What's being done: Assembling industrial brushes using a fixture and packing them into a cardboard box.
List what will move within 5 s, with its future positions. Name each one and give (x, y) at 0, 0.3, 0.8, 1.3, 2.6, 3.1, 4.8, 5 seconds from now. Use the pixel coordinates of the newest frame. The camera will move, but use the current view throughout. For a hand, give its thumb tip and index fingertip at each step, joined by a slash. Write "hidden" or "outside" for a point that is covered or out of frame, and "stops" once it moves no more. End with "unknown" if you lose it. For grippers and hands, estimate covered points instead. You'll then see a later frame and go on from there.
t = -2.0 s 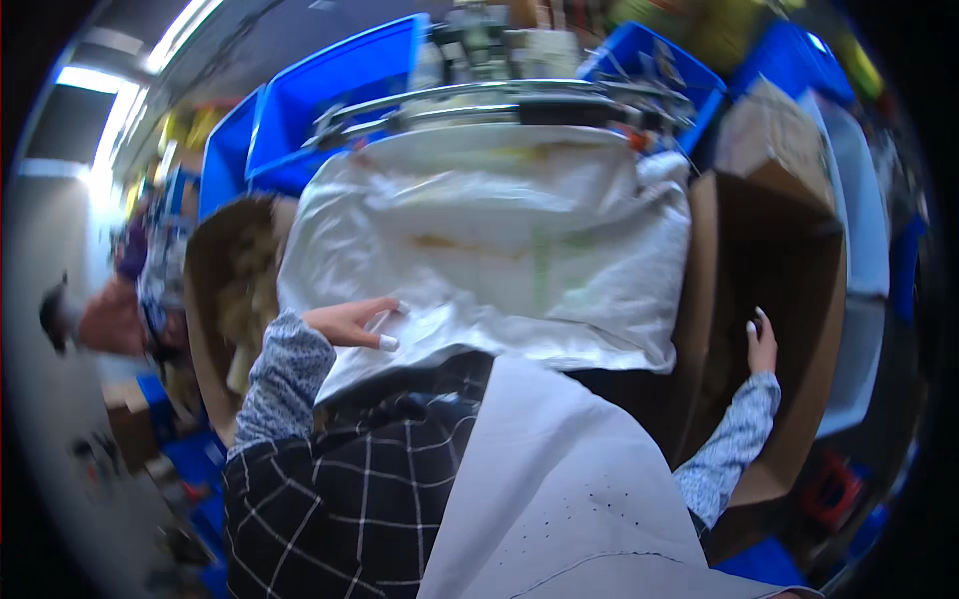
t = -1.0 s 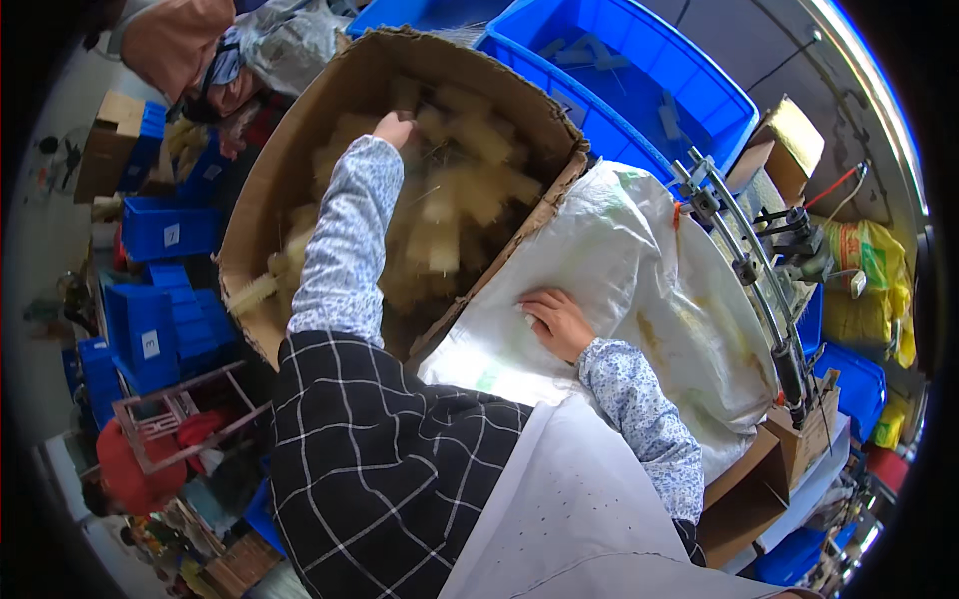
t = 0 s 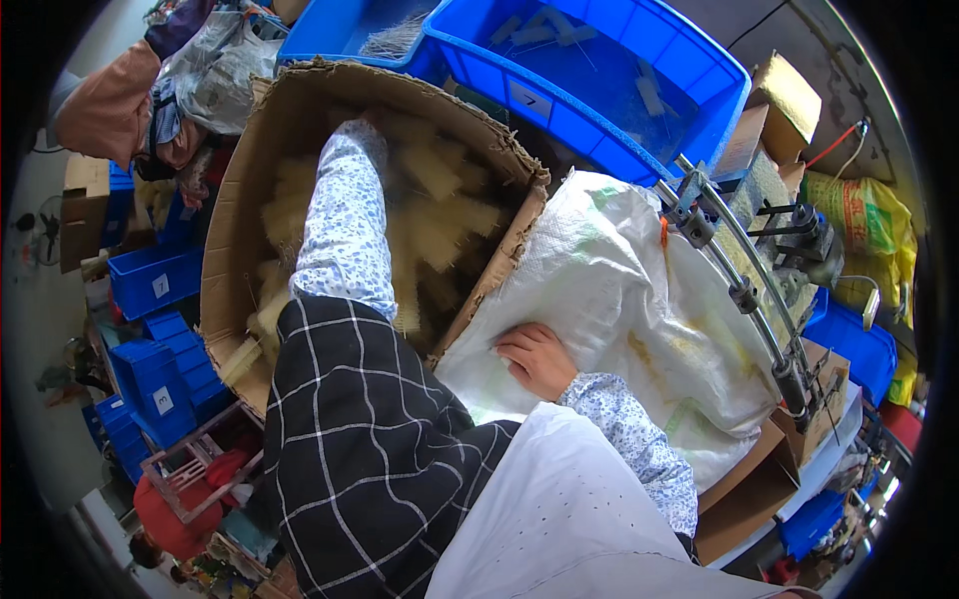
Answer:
small bunch of yellow bottle brushes: (408, 147) (406, 147) (335, 194) (579, 373) (579, 280) (594, 295) (604, 293) (605, 294)
left hand: (384, 108)/(392, 110) (376, 107)/(389, 105) (200, 110)/(209, 109) (589, 311)/(607, 292) (281, 253)/(265, 231) (315, 270)/(298, 251) (356, 270)/(327, 248) (354, 263)/(349, 256)
right hand: (514, 364)/(502, 353) (513, 365)/(502, 354) (516, 362)/(504, 351) (666, 333)/(666, 316) (622, 351)/(637, 322) (624, 351)/(633, 326) (630, 345)/(635, 325) (629, 345)/(634, 323)

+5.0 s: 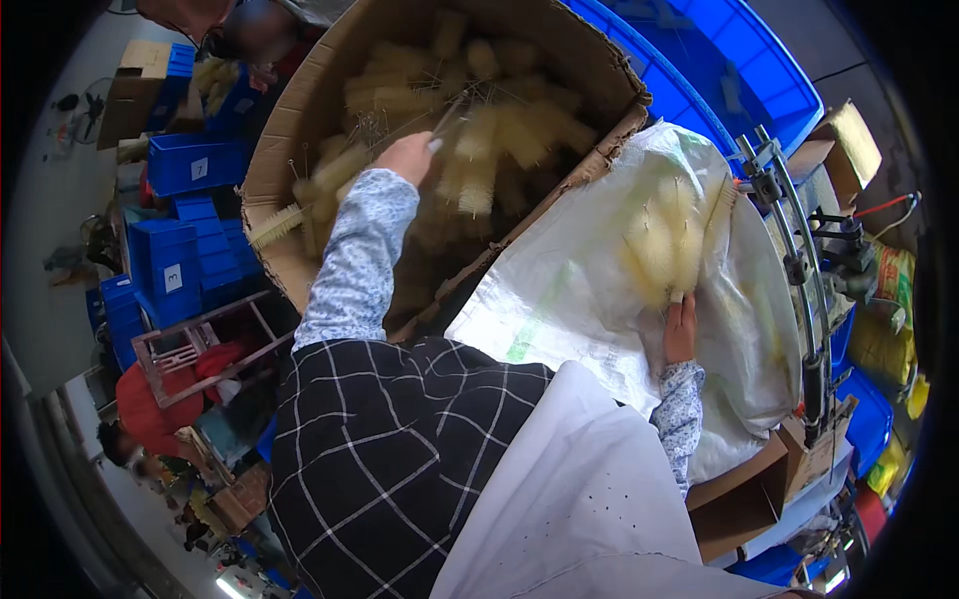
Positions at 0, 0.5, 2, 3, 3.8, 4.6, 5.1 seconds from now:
small bunch of yellow bottle brushes: (662, 246) (664, 246) (678, 261) (651, 247) (647, 247) (657, 215) (707, 192)
large bunch of yellow bottle brushes: (384, 200) (384, 200) (384, 200) (382, 211) (391, 215) (371, 156) (616, 187)
left hand: (431, 144)/(425, 139) (375, 158)/(337, 139) (313, 183)/(306, 175) (378, 174)/(351, 136) (386, 168)/(362, 125) (380, 199)/(400, 132) (671, 315)/(690, 300)
right hand: (675, 300)/(682, 283) (675, 301)/(681, 282) (681, 306)/(688, 289) (632, 333)/(676, 287) (645, 315)/(675, 284) (689, 284)/(683, 255) (696, 276)/(721, 243)

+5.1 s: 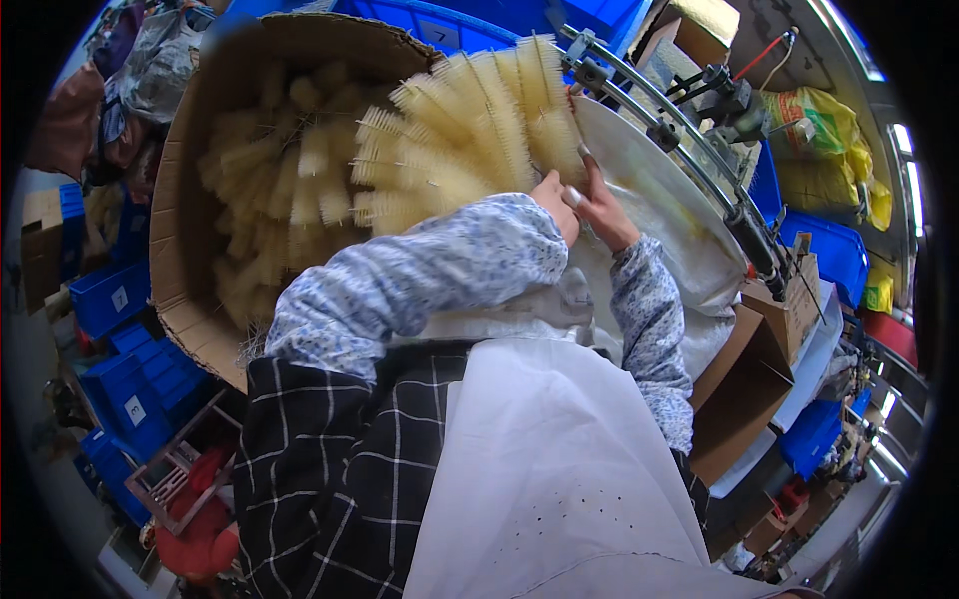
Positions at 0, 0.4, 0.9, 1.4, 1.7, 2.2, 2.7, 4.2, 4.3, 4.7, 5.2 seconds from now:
large bunch of yellow bottle brushes: (442, 150) (493, 201) (481, 173) (483, 174) (482, 176) (480, 176) (468, 175) (486, 100) stops
large bunch of yellow bottle brushes: (258, 285) (258, 285) (258, 285) (258, 285) (258, 285) (258, 308) (263, 301) (157, 288) (156, 276) (180, 324) (90, 168)
left hand: (552, 241)/(568, 218) (433, 38)/(491, 26) (223, 347)/(207, 342) (251, 286)/(232, 276) (273, 298)/(245, 284) (309, 360)/(274, 320) (259, 335)/(257, 317) (118, 288)/(125, 262) (117, 293)/(124, 267) (104, 275)/(113, 249) (119, 312)/(129, 286)
right hand: (564, 194)/(582, 153) (516, 236)/(545, 173) (534, 221)/(557, 179) stops

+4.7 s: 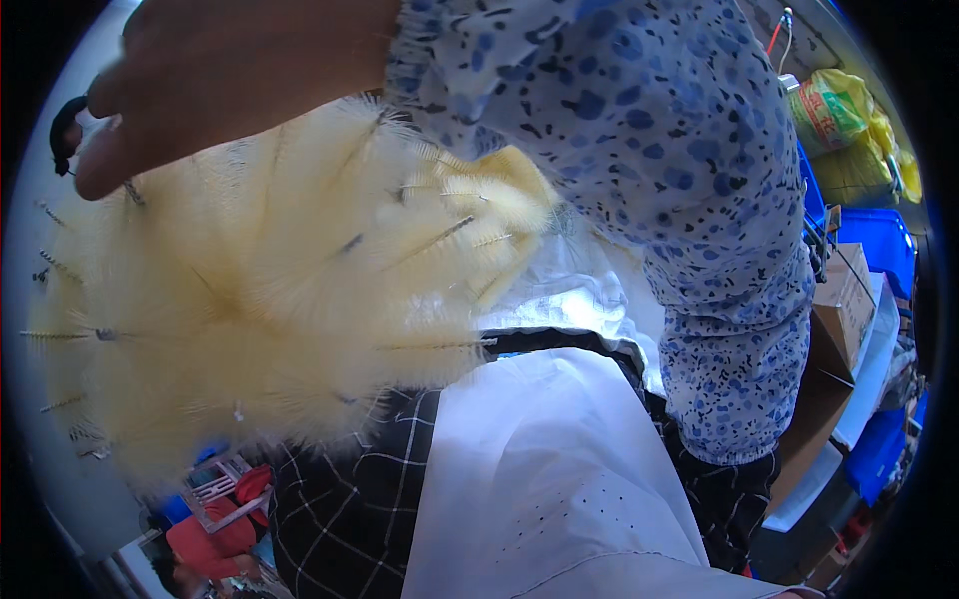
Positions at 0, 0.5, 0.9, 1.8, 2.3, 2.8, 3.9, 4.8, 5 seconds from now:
large bunch of yellow bottle brushes: (247, 292) (198, 156) (368, 176) (464, 235) (447, 236) (461, 218) (508, 226) (592, 175) (592, 175)
single yellow wire-handled brush: hidden hidden hidden hidden hidden hidden (728, 183) (752, 146) (752, 145)
left hand: (187, 259)/(197, 242) (200, 270)/(211, 255) (465, 240)/(468, 219) (475, 377)/(500, 337) (522, 97)/(536, 88) (531, 100)/(548, 90) (499, 190)/(542, 170) (533, 143)/(566, 106) (546, 159)/(581, 126)

